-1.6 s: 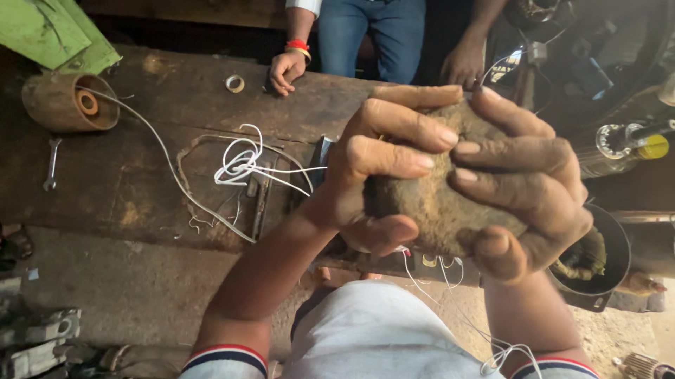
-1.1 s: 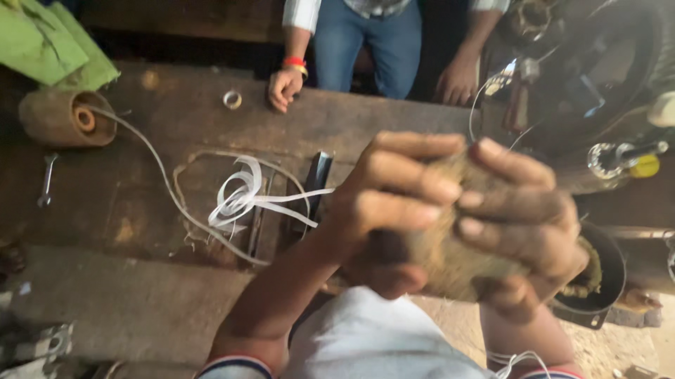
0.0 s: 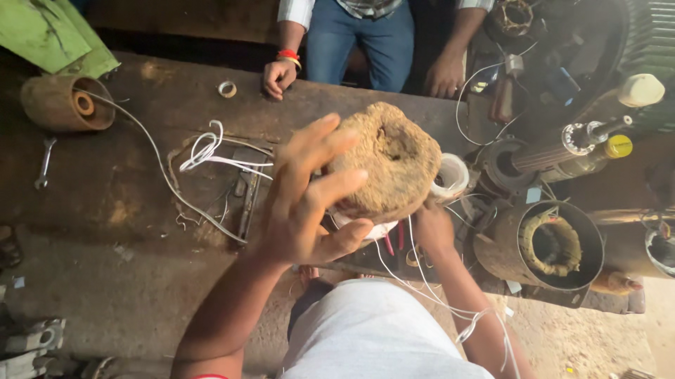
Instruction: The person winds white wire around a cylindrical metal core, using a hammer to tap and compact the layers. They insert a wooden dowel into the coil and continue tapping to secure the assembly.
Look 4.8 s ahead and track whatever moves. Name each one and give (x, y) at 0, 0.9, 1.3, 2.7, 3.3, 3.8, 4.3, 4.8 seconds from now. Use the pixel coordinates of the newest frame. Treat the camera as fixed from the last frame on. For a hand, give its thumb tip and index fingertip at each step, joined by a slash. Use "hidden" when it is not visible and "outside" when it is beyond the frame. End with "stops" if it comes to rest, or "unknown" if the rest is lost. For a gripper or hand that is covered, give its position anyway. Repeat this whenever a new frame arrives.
thick tapered wooden dowel: (382, 163) (377, 213) (339, 149) (318, 132) (322, 147) (323, 140) (321, 148) (320, 143)
cylindrical metal stator with white wire windings: (364, 226) (364, 226) (339, 205) (331, 199) (337, 204) (340, 198) (341, 202) (328, 201)
red-tipped mallet with metal handle: hidden (465, 235) (414, 252) (375, 210) (382, 210) (434, 248) (428, 233) (344, 225)
left hand: (361, 226)/(347, 188) (417, 224)/(474, 163) (380, 120)/(384, 63) (341, 103)/(351, 45) (341, 120)/(356, 59) (339, 120)/(352, 60) (335, 119)/(350, 60) (340, 112)/(358, 49)
right hand: (415, 219)/(413, 207) (470, 245)/(465, 223) (417, 273)/(424, 241) (410, 226)/(407, 210) (409, 214)/(405, 203) (406, 250)/(424, 230) (402, 244)/(423, 224) (355, 249)/(379, 234)

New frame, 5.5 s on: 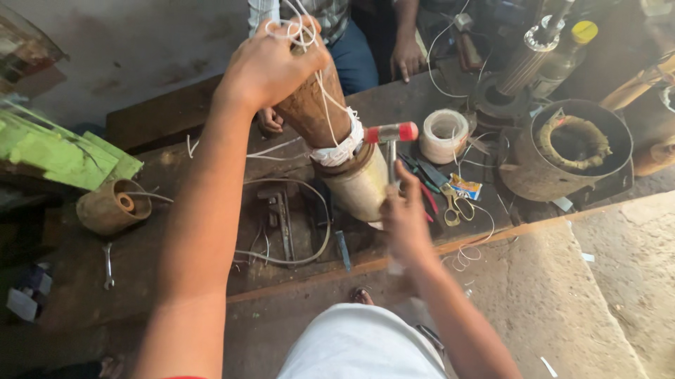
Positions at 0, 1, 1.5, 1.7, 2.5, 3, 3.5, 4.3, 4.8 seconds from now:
thick tapered wooden dowel: (314, 102) (290, 118) (293, 122) (297, 119) (304, 118) (303, 120) (307, 121) (307, 122) (313, 121)
cylindrical metal stator with white wire windings: (354, 181) (334, 199) (334, 200) (337, 195) (339, 194) (337, 191) (338, 190) (341, 194) (345, 191)
red-tipped mallet with metal handle: (391, 177) (384, 168) (385, 246) (360, 218) (358, 197) (356, 201) (395, 203) (376, 165) (429, 205)
left hand: (319, 57)/(310, 21) (294, 66)/(290, 46) (303, 73)/(289, 40) (307, 72)/(291, 38) (319, 71)/(304, 36) (320, 73)/(306, 39) (323, 76)/(306, 39) (323, 72)/(306, 37) (325, 74)/(311, 36)
right hand: (393, 197)/(401, 177) (408, 177)/(382, 185) (393, 219)/(372, 236) (392, 214)/(353, 218) (401, 203)/(347, 198) (393, 209)/(342, 210) (406, 201)/(397, 189) (420, 179)/(386, 170) (426, 207)/(418, 189)

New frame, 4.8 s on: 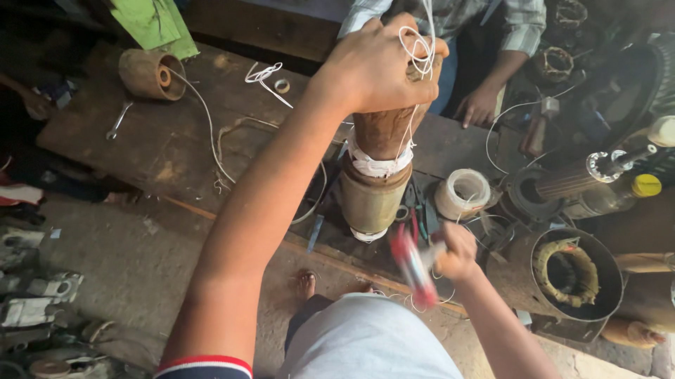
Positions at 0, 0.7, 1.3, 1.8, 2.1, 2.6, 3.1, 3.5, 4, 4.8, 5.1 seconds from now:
thick tapered wooden dowel: (387, 120) (390, 118) (414, 116) (419, 103) (410, 105) (388, 110) (386, 115) (368, 119) (354, 131) (381, 156) (392, 156)
cylindrical metal stator with white wire windings: (372, 197) (383, 192) (409, 187) (415, 170) (397, 172) (367, 175) (354, 178) (336, 175) (324, 181) (346, 220) (345, 213)
red-tipped mallet with metal handle: (430, 256) (421, 201) (461, 206) (462, 209) (437, 224) (398, 228) (383, 236) (445, 278) (428, 210) (419, 209) (414, 240)
left hand: (427, 88)/(439, 47) (424, 103)/(435, 60) (438, 117)/(450, 70) (440, 124)/(438, 82) (434, 112)/(448, 74) (418, 115)/(423, 77) (429, 118)/(434, 68) (425, 91)/(435, 72) (349, 170)/(389, 141) (341, 179)/(349, 169) (342, 165)/(366, 169)
right hand: (427, 255)/(431, 236) (421, 228)/(436, 205) (461, 219)/(470, 201) (451, 234)/(466, 212) (420, 242)/(434, 222) (386, 243)/(410, 227) (363, 251)/(393, 241) (428, 285)/(457, 280) (414, 214)/(414, 208) (405, 203)/(412, 199) (399, 229)/(399, 226)

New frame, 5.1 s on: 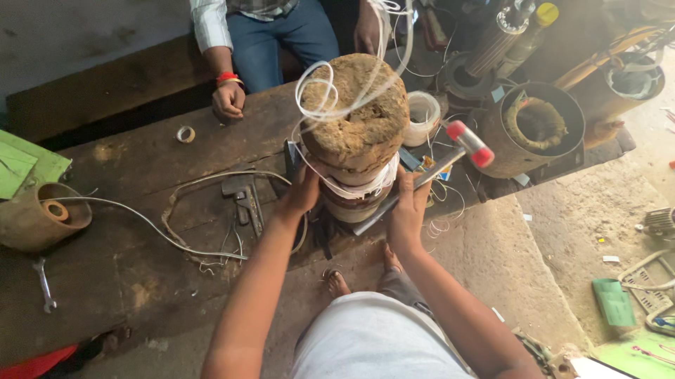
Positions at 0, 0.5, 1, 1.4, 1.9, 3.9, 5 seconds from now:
thick tapered wooden dowel: (353, 118) (361, 114) (372, 106) (381, 106) (382, 113) (302, 162) (284, 178)
cylindrical metal stator with white wire windings: (351, 198) (381, 186) (421, 156) (434, 147) (436, 156) (381, 161) (366, 162)
red-tipped mallet with metal handle: (427, 176) (433, 169) (488, 146) (482, 130) (416, 80) (414, 122) (443, 117)
left hand: (316, 159)/(335, 146) (407, 118)/(370, 42) (378, 93)/(356, 45) (388, 93)/(351, 53) (397, 98)/(354, 53) (293, 160)/(260, 121) (273, 183)/(243, 149)
right hand: (410, 177)/(405, 174) (427, 181)/(415, 173) (486, 152)/(466, 153) (494, 138)/(480, 120) (399, 103)/(396, 106) (426, 140)/(411, 119) (426, 166)/(409, 168)

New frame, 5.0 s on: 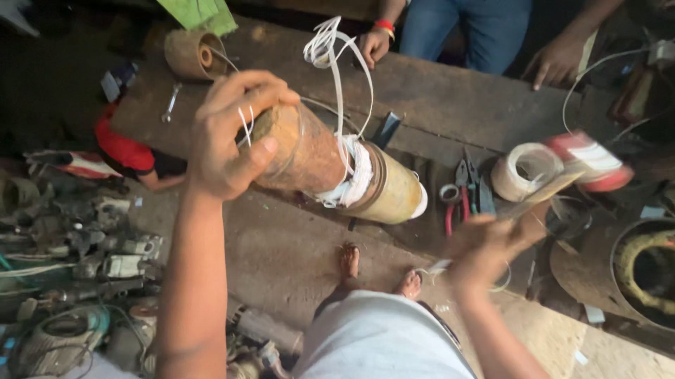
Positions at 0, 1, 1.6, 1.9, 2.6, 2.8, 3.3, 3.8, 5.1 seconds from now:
thick tapered wooden dowel: (295, 149) (287, 151) (287, 155) (293, 149) (281, 129) (277, 123) (270, 120) (273, 121) (434, 128)
cylindrical metal stator with white wire windings: (380, 186) (365, 195) (361, 207) (356, 210) (338, 215) (332, 208) (324, 202) (333, 198) (363, 229)
red-tipped mallet with metal handle: (533, 200) (402, 173) (402, 197) (389, 233) (354, 236) (367, 246) (414, 268) (458, 195) (476, 207)
left hand: (273, 148)/(285, 103) (256, 145)/(273, 99) (254, 148)/(276, 102) (257, 135)/(276, 95) (246, 100)/(268, 70) (240, 98)/(261, 67) (229, 94)/(252, 57) (234, 97)/(258, 59) (458, 153)/(463, 88)
right hand: (472, 233)/(456, 222) (436, 200)/(443, 171) (431, 230)/(439, 193) (418, 256)/(428, 233) (371, 257)/(363, 240) (369, 256)/(359, 240) (390, 248)/(387, 239) (423, 225)/(445, 198) (479, 220)/(487, 190)

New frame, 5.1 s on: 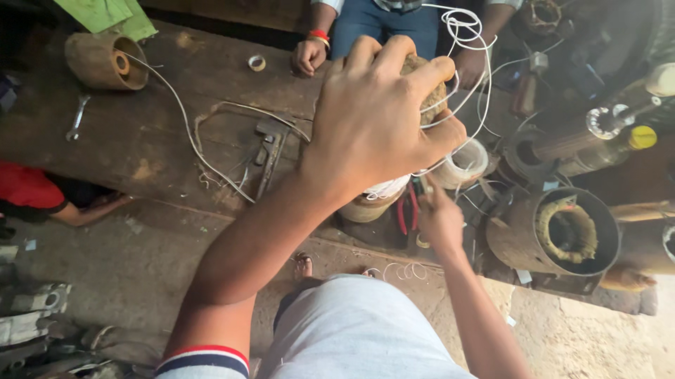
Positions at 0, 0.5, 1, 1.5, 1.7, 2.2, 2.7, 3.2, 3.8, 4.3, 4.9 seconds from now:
thick tapered wooden dowel: (411, 111) (384, 118) (384, 118) (362, 114) (371, 117) (386, 140) (264, 61) (152, 131) (102, 149) (111, 123) (111, 123)
cylindrical metal stator with white wire windings: (371, 200) (371, 200) (364, 197) (347, 187) (343, 186) (313, 163) (313, 163) (313, 163) (313, 163) (353, 160) (381, 150)
red-tipped mallet with metal handle: (425, 187) (418, 206) (418, 206) (418, 206) (418, 206) (418, 206) (418, 206) (418, 206) (418, 206) (418, 206) hidden
left hand: (447, 123)/(447, 71) (396, 153)/(392, 64) (368, 212)/(358, 201) (366, 208)/(342, 142) (368, 210)/(340, 144) (315, 203)/(314, 131) (97, 130)/(46, 41) (152, 97)/(123, 84) (83, 117)/(70, 126) (364, 117)/(397, 126) (365, 134)/(383, 130)
right hand: (426, 200)/(430, 173) (454, 183)/(455, 172) (373, 178)/(398, 161) (359, 128)/(369, 115) (377, 157)/(381, 125) (347, 176)/(453, 116) (387, 67)/(381, 27) (483, 190)/(488, 165) (486, 127)/(491, 87) (404, 168)/(424, 153) (404, 132)/(392, 117)

